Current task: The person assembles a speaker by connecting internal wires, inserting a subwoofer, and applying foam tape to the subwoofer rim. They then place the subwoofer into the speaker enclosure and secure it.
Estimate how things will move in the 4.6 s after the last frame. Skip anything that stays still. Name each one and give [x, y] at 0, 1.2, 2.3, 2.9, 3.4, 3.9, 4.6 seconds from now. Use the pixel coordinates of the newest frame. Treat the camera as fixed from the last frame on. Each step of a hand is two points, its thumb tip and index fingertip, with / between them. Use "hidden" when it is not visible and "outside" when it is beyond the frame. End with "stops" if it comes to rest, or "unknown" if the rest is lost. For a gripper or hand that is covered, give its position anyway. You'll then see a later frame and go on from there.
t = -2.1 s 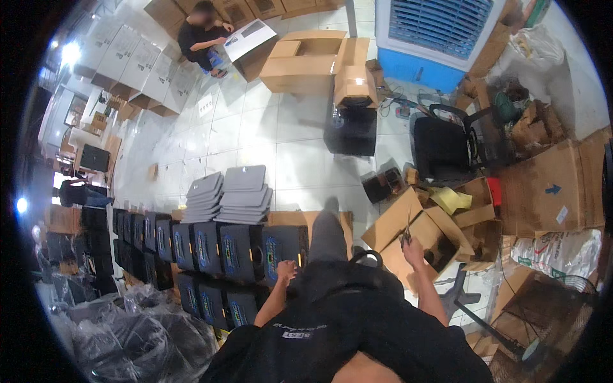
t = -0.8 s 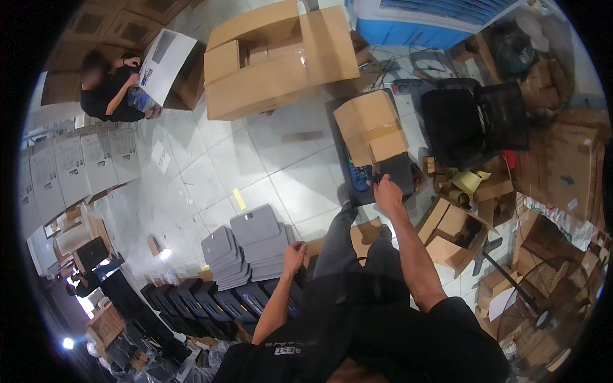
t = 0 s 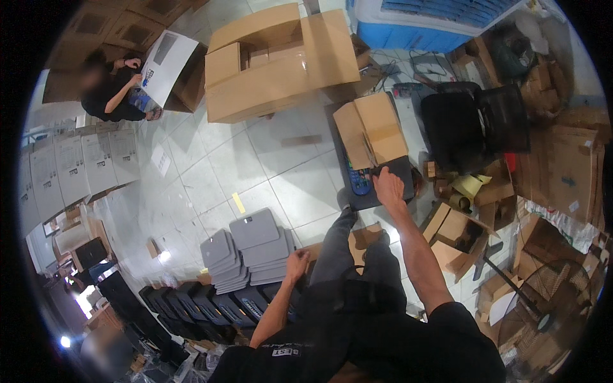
black-handled scissors: [372, 162] hidden [430, 84] [426, 78] [426, 79] [446, 63] [545, 63]
small cardboard box: [370, 130] [377, 127] [383, 131] [379, 138] [376, 137] [387, 114] [519, 61]
black subwoofer driver: hidden [387, 119] [387, 119] [387, 119] [379, 124] [433, 108] [452, 72]
left hand: [307, 252]/[306, 252] [400, 140]/[397, 135] [381, 171]/[355, 161] [336, 164]/[329, 183] [389, 132]/[351, 135] [423, 148]/[381, 149] [433, 112]/[390, 98]
right hand: [373, 177]/[384, 176] [455, 252]/[453, 262] [425, 106]/[427, 101] [425, 106]/[428, 97] [422, 102]/[426, 94] [438, 85]/[438, 79] [534, 76]/[541, 84]

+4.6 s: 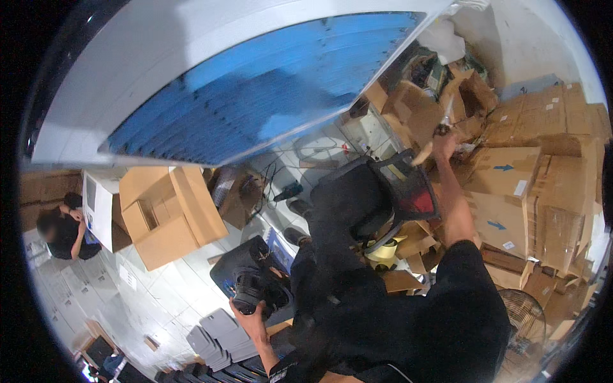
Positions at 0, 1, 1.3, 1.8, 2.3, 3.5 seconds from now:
black-handled scissors: [444, 124] [341, 202] [328, 203] [289, 201] [253, 193] [251, 192]
small cardboard box: [414, 113] [370, 129] [370, 129] hidden hidden hidden
black subwoofer driver: [257, 291] [290, 307] [310, 322] [318, 291] [326, 265] [313, 282]
left hand: [264, 303]/[233, 296] [305, 310]/[283, 316] [326, 318]/[312, 329] [331, 296]/[321, 298] [333, 271]/[328, 274] [314, 292]/[308, 285]
right hand: [434, 133]/[445, 137] [348, 207]/[358, 206] [340, 201]/[349, 198] [295, 194]/[295, 190] [261, 189]/[259, 186] [276, 215]/[279, 210]

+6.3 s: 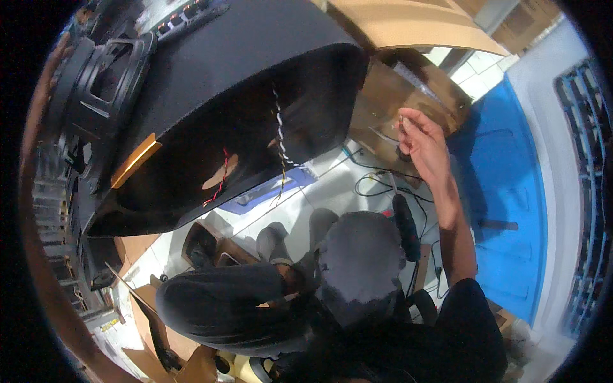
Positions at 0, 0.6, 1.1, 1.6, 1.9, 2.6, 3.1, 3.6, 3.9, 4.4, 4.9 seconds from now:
black subwoofer driver: hidden [92, 103] [102, 111] stops
small metal screwdriver bit: [401, 123] [404, 163] [304, 208] [303, 210] [308, 210] [306, 211] [304, 212] [303, 210] [300, 216] [338, 206] hidden
right hand: [407, 122]/[398, 117] [409, 170]/[398, 156] [327, 207]/[312, 191] [319, 207]/[305, 194] [316, 212]/[303, 199] [312, 212]/[300, 202] [311, 212]/[302, 204] [310, 212]/[302, 205] [306, 216]/[299, 210] [346, 193]/[334, 190] [443, 124]/[442, 118]

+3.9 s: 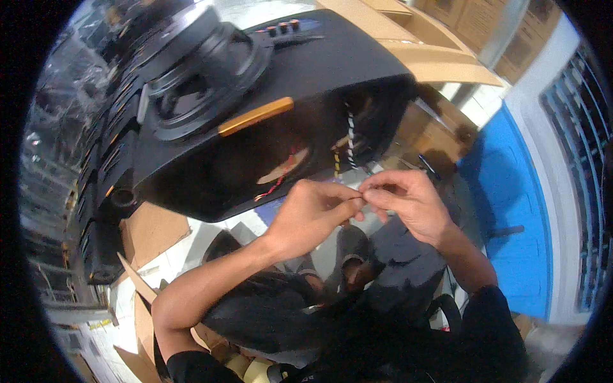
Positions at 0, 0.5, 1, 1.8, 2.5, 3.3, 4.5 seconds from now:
small metal screwdriver bit: [363, 196] [397, 182] hidden hidden hidden hidden hidden
left hand: [359, 202]/[361, 207] [440, 329]/[411, 328] [395, 306]/[381, 292] [332, 272]/[321, 261] [346, 260]/[323, 259] [344, 258]/[321, 256] [341, 265]/[321, 261]
right hand: [369, 195]/[361, 193] [406, 169]/[393, 173] [457, 146]/[455, 142] [415, 169]/[413, 176] [412, 185]/[414, 187] [410, 156]/[414, 156] [412, 186]/[408, 190]

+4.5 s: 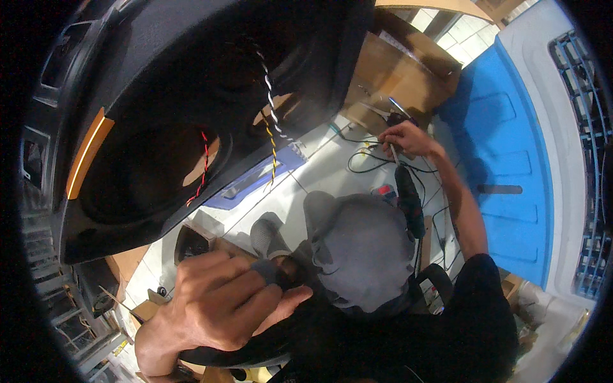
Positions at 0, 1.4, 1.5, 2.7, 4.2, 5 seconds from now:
teal cordless drill: [407, 199] [413, 200] [412, 200] [444, 242] stops
left hand: [293, 293]/[263, 298] [290, 296]/[261, 303] [291, 296]/[261, 304] [285, 285]/[255, 296] [279, 287]/[258, 294] [279, 287]/[262, 291]
right hand: [384, 138]/[380, 141] [403, 214]/[416, 198] [399, 217]/[416, 198] [414, 243]/[436, 208] [418, 246]/[439, 211] [423, 245]/[440, 209]

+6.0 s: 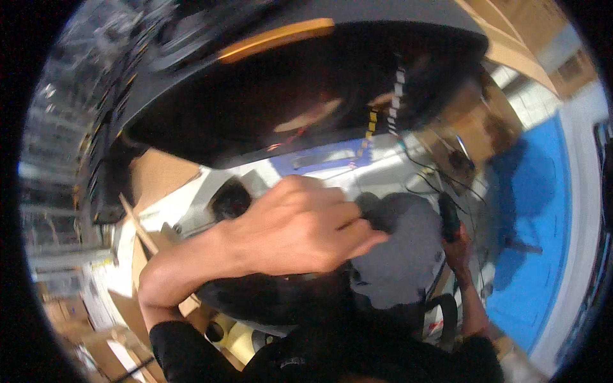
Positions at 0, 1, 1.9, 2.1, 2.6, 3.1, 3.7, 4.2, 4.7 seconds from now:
black subwoofer driver: [196, 24] [196, 24] [196, 24] [196, 24] outside hidden [348, 318] [352, 321] [351, 315]
right hand: [438, 237]/[451, 222] [487, 221]/[487, 208] [495, 148]/[494, 120] [431, 34]/[416, 18] outside unknown

